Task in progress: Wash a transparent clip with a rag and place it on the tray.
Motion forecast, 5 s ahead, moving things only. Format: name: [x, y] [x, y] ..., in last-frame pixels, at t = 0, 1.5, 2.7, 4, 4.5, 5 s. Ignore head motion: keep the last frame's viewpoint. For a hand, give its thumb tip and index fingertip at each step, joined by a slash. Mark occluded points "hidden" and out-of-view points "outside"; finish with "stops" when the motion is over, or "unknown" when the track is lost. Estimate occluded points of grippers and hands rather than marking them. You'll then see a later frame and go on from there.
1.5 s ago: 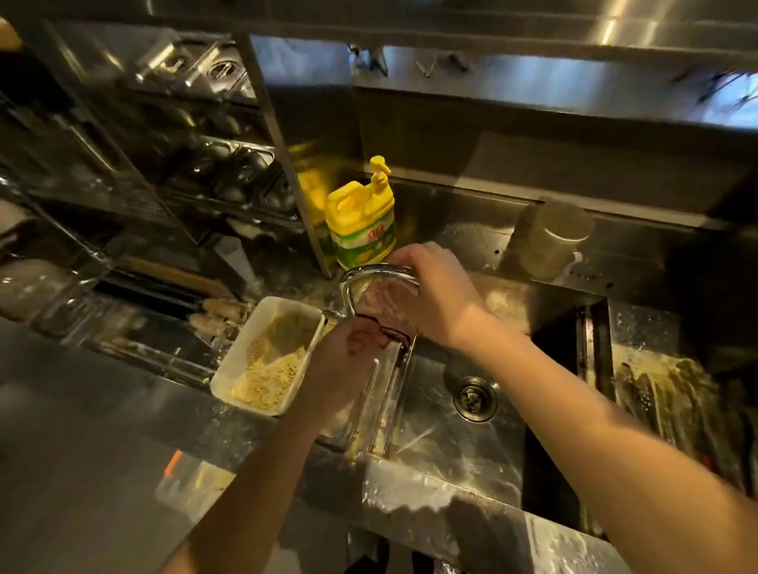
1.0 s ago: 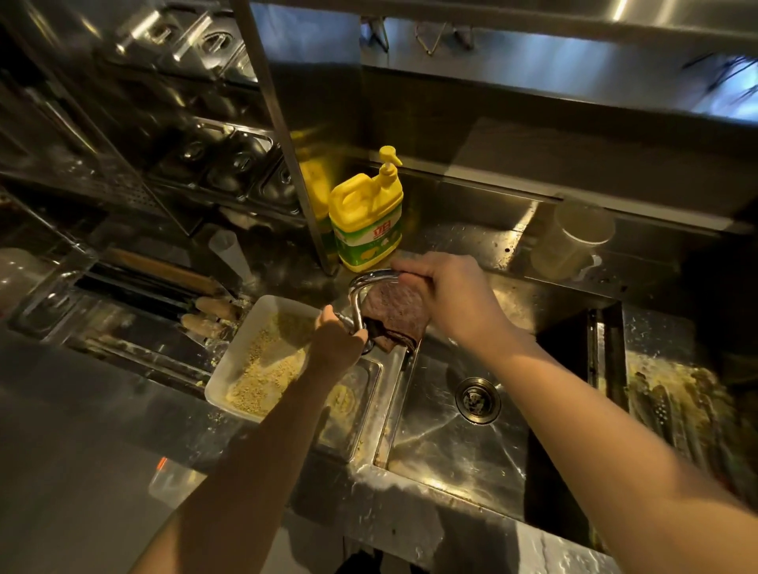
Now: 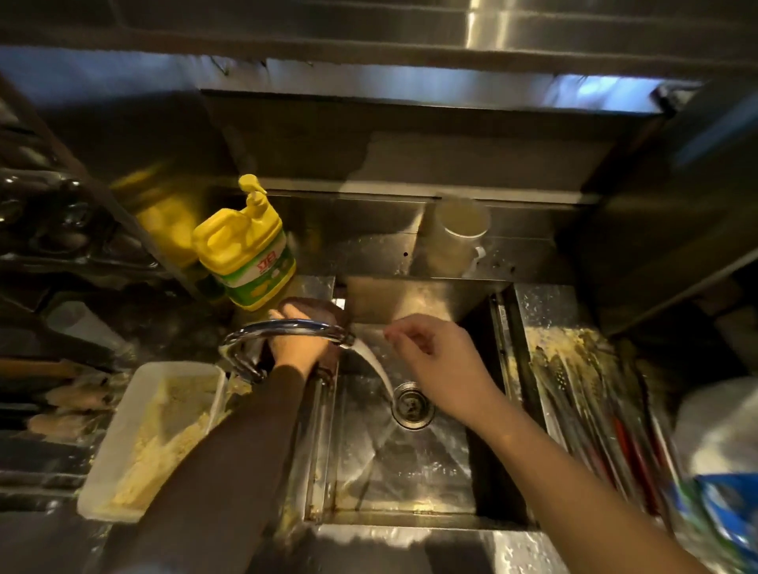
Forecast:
brown rag: [317, 322] [501, 427] [382, 413] hidden [416, 356] [431, 366]
transparent plastic tongs: hidden [616, 423] [424, 399] [422, 383] [417, 379] [428, 384]
left hand: [326, 333]/[297, 316] [511, 422]/[494, 407] [376, 391]/[384, 386] unknown
right hand: [393, 333]/[380, 331] [611, 470]/[618, 463] [445, 461]/[439, 452] [429, 460]/[424, 446] [436, 452]/[432, 443] [443, 458]/[443, 457]

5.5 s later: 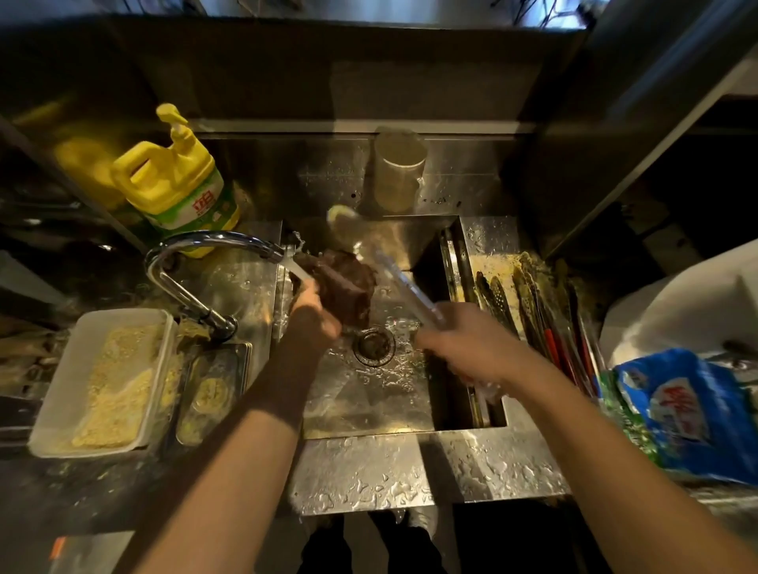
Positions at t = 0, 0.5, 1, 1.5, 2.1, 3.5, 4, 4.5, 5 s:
brown rag: [345, 288] [334, 301] [337, 284] [343, 291] [353, 288] [366, 304] [359, 322] [372, 325] [386, 301]
transparent plastic tongs: [393, 278] [379, 293] [377, 314] [364, 332] [369, 320] [356, 305] [385, 320] [434, 256] [472, 265]
left hand: [308, 271]/[336, 269] [300, 281]/[317, 276] [317, 274]/[338, 274] [323, 254]/[340, 276] [325, 246]/[342, 269] [338, 275]/[348, 291] [344, 286]/[339, 302] [370, 292]/[356, 300] [408, 267]/[396, 257]
right hand: [410, 337]/[417, 330] [398, 347]/[413, 315] [391, 362]/[401, 338] [371, 369]/[375, 371] [367, 355]/[368, 352] [391, 370]/[391, 359] [433, 370]/[420, 356] [464, 309]/[489, 278] [501, 296]/[487, 326]

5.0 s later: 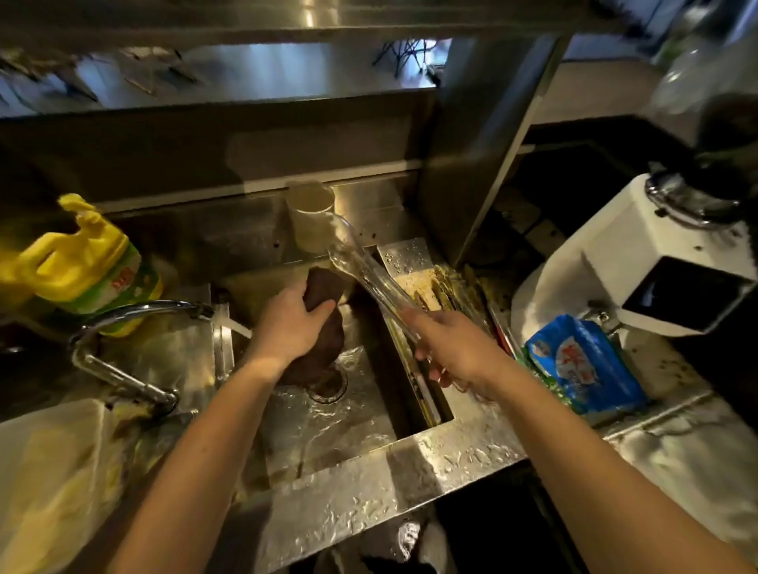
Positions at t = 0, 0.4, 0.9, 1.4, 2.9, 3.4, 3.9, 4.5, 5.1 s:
brown rag: [319, 331] [477, 340] outside outside [585, 374] [441, 363] [454, 356] [356, 360] [260, 361]
transparent plastic tongs: [379, 284] [562, 292] outside outside hidden hidden hidden hidden hidden
transparent plastic tongs: hidden hidden hidden hidden hidden [505, 325] [509, 323] [410, 308] [279, 364]
left hand: [331, 298]/[320, 291] [514, 312]/[494, 304] outside outside [600, 340]/[587, 335] [443, 334]/[446, 331] [456, 326]/[445, 322] [320, 340]/[342, 333] [232, 326]/[262, 335]
right hand: [405, 303]/[405, 331] [616, 355]/[597, 386] outside outside [653, 337]/[665, 353] [500, 338]/[509, 332] [516, 343]/[511, 340] [437, 364]/[439, 337] [312, 425]/[306, 415]

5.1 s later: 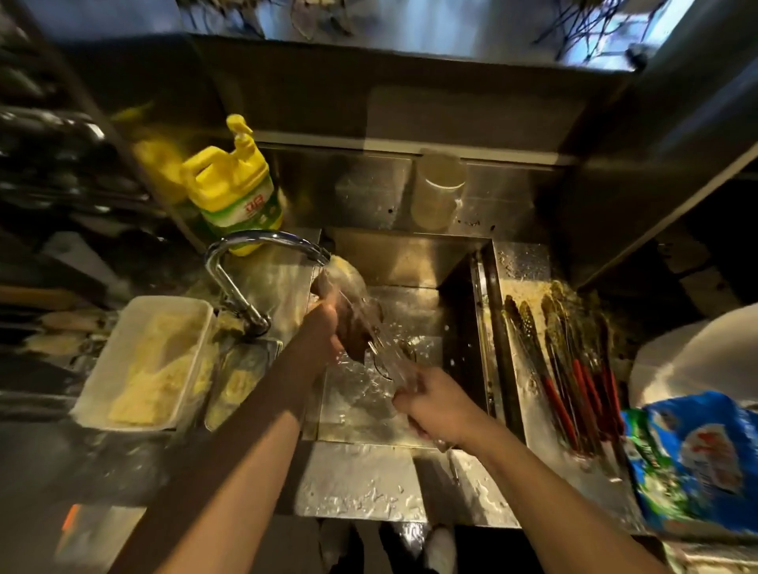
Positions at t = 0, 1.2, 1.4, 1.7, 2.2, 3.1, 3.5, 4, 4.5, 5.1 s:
brown rag: [351, 320] [396, 315] [390, 312] [398, 313] [376, 309] [389, 310] [386, 317] [393, 316] [382, 311] [417, 317]
transparent plastic tongs: [374, 331] [395, 319] [398, 319] [406, 324] [429, 314] [398, 326] [392, 327] [394, 326] [394, 327] [482, 288]
left hand: [336, 278]/[358, 295] [387, 295]/[394, 303] [389, 291]/[395, 296] [393, 294]/[393, 303] [349, 276]/[377, 283] [388, 294]/[391, 298] [383, 296]/[388, 304] [383, 293]/[384, 302] [374, 281]/[369, 291] [418, 270]/[420, 290]
right hand: [389, 404]/[385, 391] [407, 376]/[408, 378] [417, 381]/[419, 383] [417, 380]/[425, 391] [429, 377]/[459, 343] [413, 385]/[408, 381] [415, 392]/[412, 390] [408, 380]/[406, 383] [410, 386]/[411, 392] [479, 364]/[495, 307]

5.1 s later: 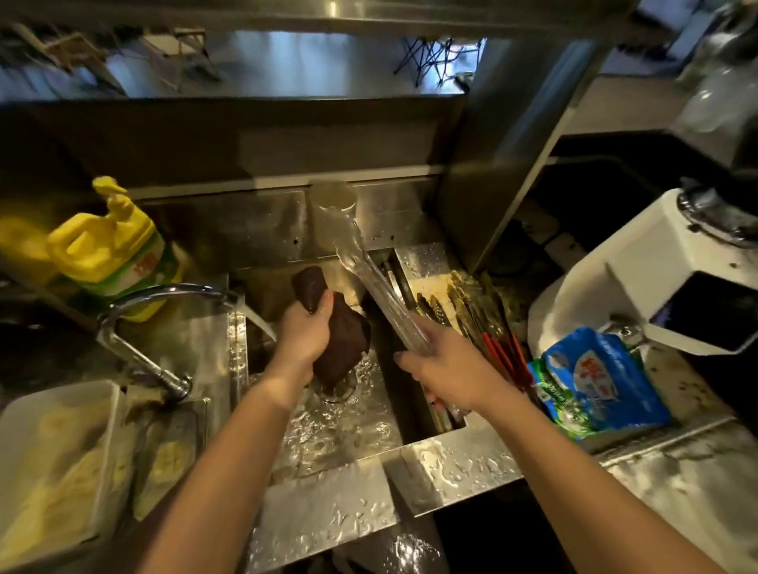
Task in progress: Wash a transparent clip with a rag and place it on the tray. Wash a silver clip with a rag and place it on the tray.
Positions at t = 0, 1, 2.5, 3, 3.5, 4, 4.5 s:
brown rag: [336, 333] outside outside outside [686, 407] [511, 393] [491, 397]
transparent plastic tongs: [379, 290] outside outside outside hidden hidden hidden
silver metal tongs: hidden hidden hidden hidden hidden [525, 329] [504, 336]
left hand: [326, 289]/[333, 307] outside outside outside [708, 368]/[689, 381] [513, 359]/[517, 369] [494, 365]/[497, 372]
right hand: [395, 356]/[399, 304] outside outside outside [739, 365]/[747, 370] [544, 363]/[543, 367] [512, 381]/[516, 373]

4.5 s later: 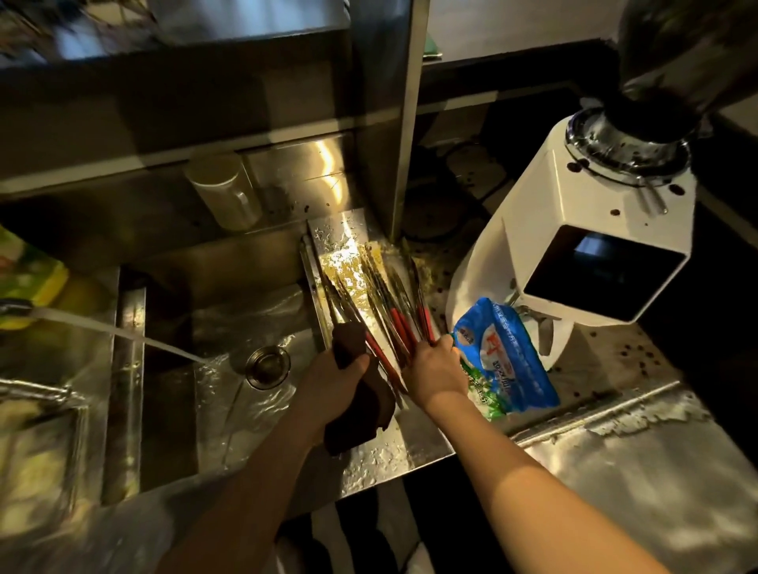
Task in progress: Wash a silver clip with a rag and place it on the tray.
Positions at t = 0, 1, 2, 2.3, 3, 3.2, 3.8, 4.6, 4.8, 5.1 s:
brown rag: [358, 391] [159, 356] [167, 344] [179, 340] [190, 338] [186, 340] [176, 341] [129, 346] [152, 334] [160, 333]
silver metal tongs: [400, 314] [160, 322] [121, 358] [125, 349] [127, 354] [127, 352] [113, 361] [138, 344] [128, 354] [136, 350]
left hand: [365, 352]/[366, 361] [133, 333]/[159, 332] [142, 336]/[158, 326] [157, 327]/[169, 318] [165, 326]/[170, 320] [159, 327]/[172, 318] [149, 328]/[164, 324] [96, 321]/[141, 313] [141, 319]/[158, 315] [148, 324]/[166, 321]
right hand: [409, 363]/[421, 353] [184, 365]/[180, 367] [153, 401]/[142, 404] [142, 393]/[140, 399] [138, 395]/[147, 398] [139, 394]/[150, 393] [134, 402]/[140, 408] [167, 386]/[165, 383] [157, 389]/[151, 390] [167, 386]/[163, 387]

